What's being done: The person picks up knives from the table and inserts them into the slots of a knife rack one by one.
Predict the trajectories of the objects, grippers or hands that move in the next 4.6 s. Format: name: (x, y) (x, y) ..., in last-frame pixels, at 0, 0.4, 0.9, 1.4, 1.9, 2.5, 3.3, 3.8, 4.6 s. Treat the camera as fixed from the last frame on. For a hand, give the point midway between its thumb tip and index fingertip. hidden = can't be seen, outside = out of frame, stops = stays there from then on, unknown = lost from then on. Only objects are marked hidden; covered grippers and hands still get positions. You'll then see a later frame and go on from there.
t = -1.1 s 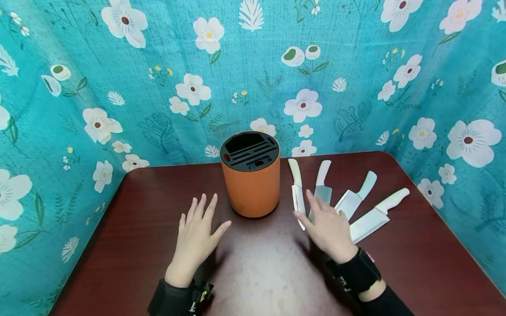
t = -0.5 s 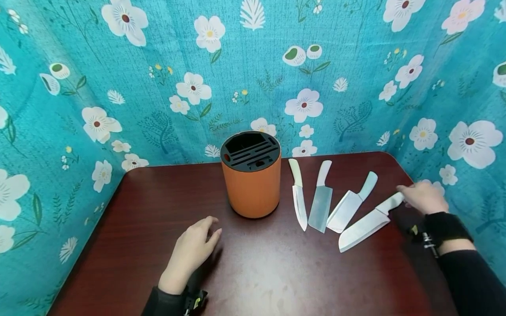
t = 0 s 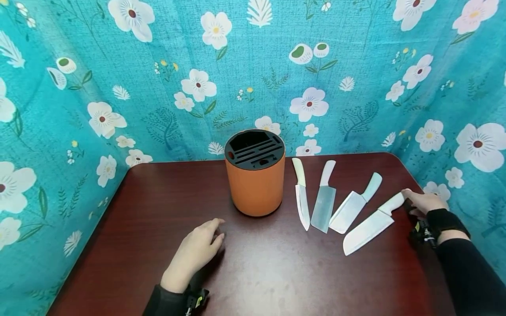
white-handled santoku knife: (377, 220) (377, 220) (385, 217) (367, 198) (325, 201) (302, 204) (238, 99) (223, 96) (215, 111)
left hand: (220, 229) (220, 234) (220, 230) (230, 205) (277, 187) (298, 190) (215, 69) (199, 67) (194, 84)
right hand: (402, 201) (397, 198) (412, 183) (390, 152) (334, 158) (304, 170) (309, 220) (310, 235) (309, 235)

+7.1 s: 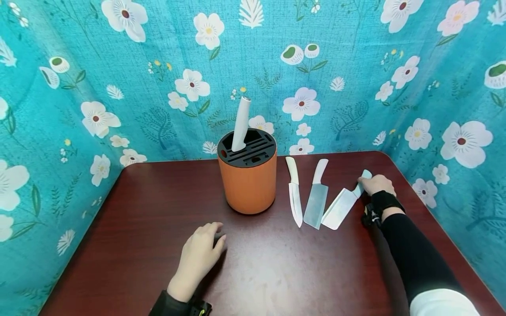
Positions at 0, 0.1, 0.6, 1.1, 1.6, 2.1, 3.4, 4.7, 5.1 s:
blue-handled cleaver: (345, 202) (345, 202) (348, 196) (347, 174) (314, 181) (283, 197) (264, 118) (249, 104) (252, 108)
left hand: (219, 231) (220, 231) (223, 233) (229, 224) (240, 181) (279, 172) (248, 82) (243, 69) (246, 80)
right hand: (357, 186) (358, 185) (359, 174) (350, 148) (316, 156) (285, 176) (304, 227) (316, 233) (315, 236)

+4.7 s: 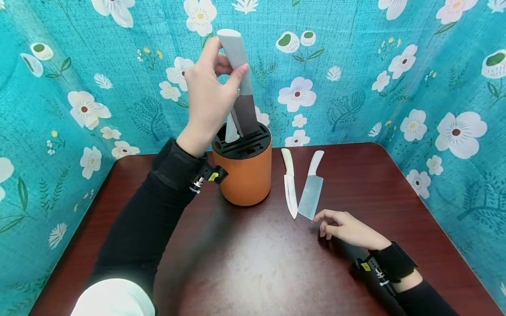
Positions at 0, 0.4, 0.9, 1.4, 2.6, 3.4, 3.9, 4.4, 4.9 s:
blue-handled cleaver: (243, 95) (246, 100) (250, 105) (250, 120) (245, 115) stops
pink-handled cleaver: (312, 185) (312, 185) (312, 185) (312, 185) (312, 187) (313, 186) (318, 174) (288, 173) (267, 192)
left hand: (236, 57) (239, 68) (247, 81) (243, 95) (212, 219) (220, 224) (225, 210) (249, 181) (262, 184)
right hand: (311, 225) (310, 228) (309, 229) (307, 227) (313, 159) (312, 162) (309, 144) (278, 152) (258, 181)

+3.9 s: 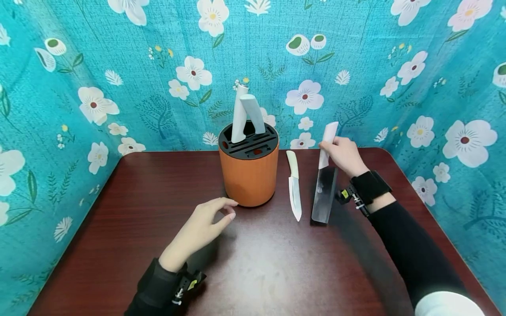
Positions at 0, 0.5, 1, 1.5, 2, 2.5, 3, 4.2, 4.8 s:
pink-handled cleaver: (326, 177) (300, 175) (278, 192) (276, 188) (266, 171) (204, 98) (203, 98) (230, 133) (243, 129)
left hand: (231, 210) (257, 181) (270, 185) (267, 177) (255, 161) (171, 63) (172, 68) (219, 127) (217, 155)
right hand: (316, 147) (287, 154) (267, 182) (265, 178) (280, 167) (289, 233) (288, 233) (290, 228) (293, 208)

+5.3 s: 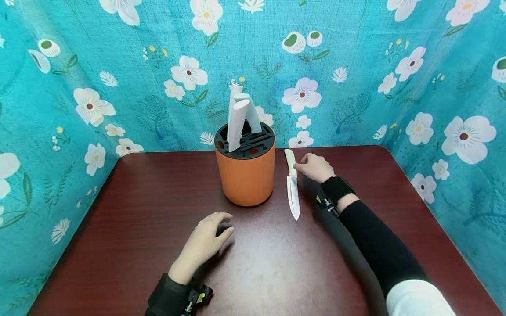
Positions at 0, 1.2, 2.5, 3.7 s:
slim cream-handled knife: (292, 183) (301, 172) (257, 124) (265, 119)
left hand: (228, 223) (235, 191) (232, 79) (263, 103)
right hand: (293, 166) (289, 163) (292, 231) (287, 243)

